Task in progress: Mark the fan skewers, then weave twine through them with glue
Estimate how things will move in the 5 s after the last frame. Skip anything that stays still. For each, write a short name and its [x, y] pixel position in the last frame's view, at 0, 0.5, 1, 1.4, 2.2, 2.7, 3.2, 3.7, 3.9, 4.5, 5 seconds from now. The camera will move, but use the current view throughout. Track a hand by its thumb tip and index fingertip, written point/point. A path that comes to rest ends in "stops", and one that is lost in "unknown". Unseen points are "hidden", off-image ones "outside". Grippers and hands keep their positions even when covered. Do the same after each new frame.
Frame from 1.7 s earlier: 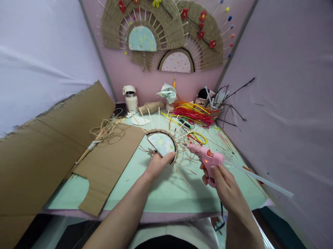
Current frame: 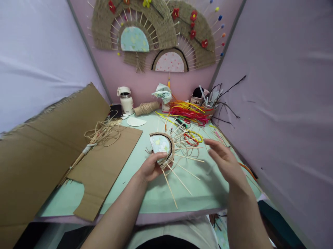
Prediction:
loose strand of jute twine: [185, 147] [182, 150] [182, 150] [182, 150] [182, 151] [182, 151] [182, 151] [182, 150] [181, 150] [179, 144] [181, 141]
right hand: [210, 149]/[206, 142] [187, 146]/[187, 149] [182, 148]/[184, 152] [182, 148]/[184, 152] [188, 146]/[192, 151] [189, 146]/[191, 150] [188, 147]/[191, 150] [188, 146]/[192, 151] [187, 146]/[191, 152] [182, 140]/[180, 134] [169, 137]/[167, 135]

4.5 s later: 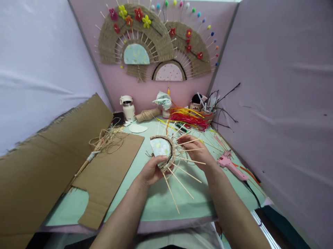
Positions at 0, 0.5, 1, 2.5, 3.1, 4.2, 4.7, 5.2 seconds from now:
semicircular cardboard fan with skewers: [164, 149] [168, 145] [173, 147] [153, 139] [160, 142] stops
loose strand of jute twine: [180, 149] [182, 146] [186, 148] [173, 148] [172, 149] stops
left hand: [168, 157]/[169, 153] [170, 153]/[173, 151] [173, 152]/[174, 152] [153, 148]/[156, 139] [159, 153]/[163, 144] stops
right hand: [184, 145]/[181, 139] [171, 143]/[168, 141] [174, 138]/[167, 137] [179, 143]/[179, 139] [172, 148]/[171, 145] stops

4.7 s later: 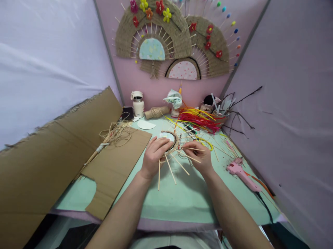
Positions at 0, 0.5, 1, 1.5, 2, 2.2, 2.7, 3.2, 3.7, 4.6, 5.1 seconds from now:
semicircular cardboard fan with skewers: [169, 142] [169, 142] [168, 140] [164, 139] [165, 138] [166, 139] [169, 141] [170, 141] [167, 142] [159, 142] [165, 147]
loose strand of jute twine: [182, 151] [181, 151] [181, 149] [182, 149] [183, 149] [183, 149] [182, 150] [183, 148] [182, 146] [179, 150] [175, 156]
left hand: [168, 151]/[173, 143] [168, 152]/[173, 143] [167, 150]/[172, 142] [166, 149]/[168, 139] [166, 151]/[169, 141] [168, 151]/[170, 141] [170, 153]/[173, 142] [170, 154]/[175, 143] [169, 152]/[174, 143] [167, 154]/[173, 147] [173, 161]/[180, 154]
right hand: [184, 149]/[182, 148] [183, 148]/[182, 147] [182, 149]/[181, 145] [186, 146]/[186, 139] [189, 144]/[190, 146] [188, 145]/[188, 143] [184, 149]/[196, 134] [186, 148]/[196, 134] [187, 148]/[198, 138] [201, 157]/[201, 157] [183, 170]/[180, 166]

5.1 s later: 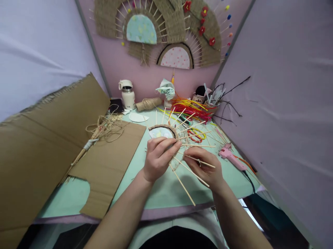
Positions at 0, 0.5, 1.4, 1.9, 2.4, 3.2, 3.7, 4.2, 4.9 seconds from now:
semicircular cardboard fan with skewers: [165, 137] [166, 137] [164, 136] [162, 137] [161, 140] [159, 140] [157, 142] [154, 137] [150, 137]
pink hot glue gun: [231, 157] [231, 157] [229, 155] [228, 154] [252, 149] [201, 152] [190, 148] [199, 156] [195, 157]
loose strand of jute twine: [184, 143] [185, 143] [173, 148] stops
left hand: [175, 151]/[182, 143] [175, 150]/[183, 142] [170, 146]/[174, 135] [162, 136]/[156, 127] [158, 134]/[145, 121] [158, 137]/[149, 126] [159, 138]/[150, 126] [159, 145]/[162, 138] [158, 146]/[159, 140]
right hand: [185, 158]/[183, 155] [185, 156]/[184, 151] [216, 148]/[217, 141] [223, 155]/[228, 155] [247, 151]/[235, 150] [200, 157]/[180, 156] [191, 152]/[174, 154] [210, 157]/[187, 149] [209, 156]/[185, 154]

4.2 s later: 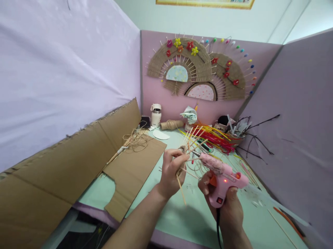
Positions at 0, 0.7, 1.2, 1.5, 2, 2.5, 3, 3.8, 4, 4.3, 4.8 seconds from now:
semicircular cardboard fan with skewers: [182, 154] [178, 153] [178, 153] [178, 153] [178, 153] [178, 153] [178, 153] [178, 153] [179, 153] [179, 156] [175, 154]
pink hot glue gun: [224, 178] [221, 178] [220, 178] [220, 178] [220, 178] [220, 178] [220, 178] [220, 178] [220, 177] [243, 182] [256, 193]
left hand: [184, 163]/[189, 156] [183, 163]/[188, 157] [182, 163]/[187, 156] [182, 163]/[187, 157] [182, 163]/[187, 157] [182, 163]/[188, 157] [182, 163]/[188, 157] [182, 163]/[188, 157] [183, 163]/[188, 158] [181, 160]/[183, 154] [179, 154]/[171, 145]
right hand: [235, 185]/[210, 173] [233, 185]/[208, 177] [232, 184]/[208, 184] [231, 183]/[209, 185] [231, 183]/[210, 186] [231, 184]/[210, 185] [231, 184]/[210, 186] [230, 183]/[209, 184] [231, 183]/[209, 180] [252, 190]/[226, 179] [257, 195]/[257, 197]

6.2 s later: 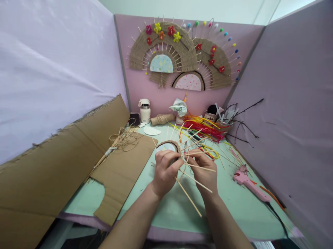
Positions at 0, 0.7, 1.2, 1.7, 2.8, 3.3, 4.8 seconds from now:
semicircular cardboard fan with skewers: [172, 151] [171, 150] [172, 150] [173, 150] [178, 153] stops
loose strand of jute twine: [188, 159] [189, 161] [190, 161] [189, 161] [193, 162] [193, 162] [195, 156]
left hand: [180, 163]/[186, 161] [179, 162]/[185, 160] [182, 162]/[188, 155] [182, 163]/[188, 155] [184, 167]/[189, 163] [184, 168]/[190, 163] [185, 167]/[194, 164]
right hand: [186, 157]/[186, 158] [190, 157]/[190, 157] [191, 157]/[190, 158] [191, 157]/[190, 159] [195, 162]/[192, 156] [196, 162]/[191, 158] [196, 159]/[197, 169]

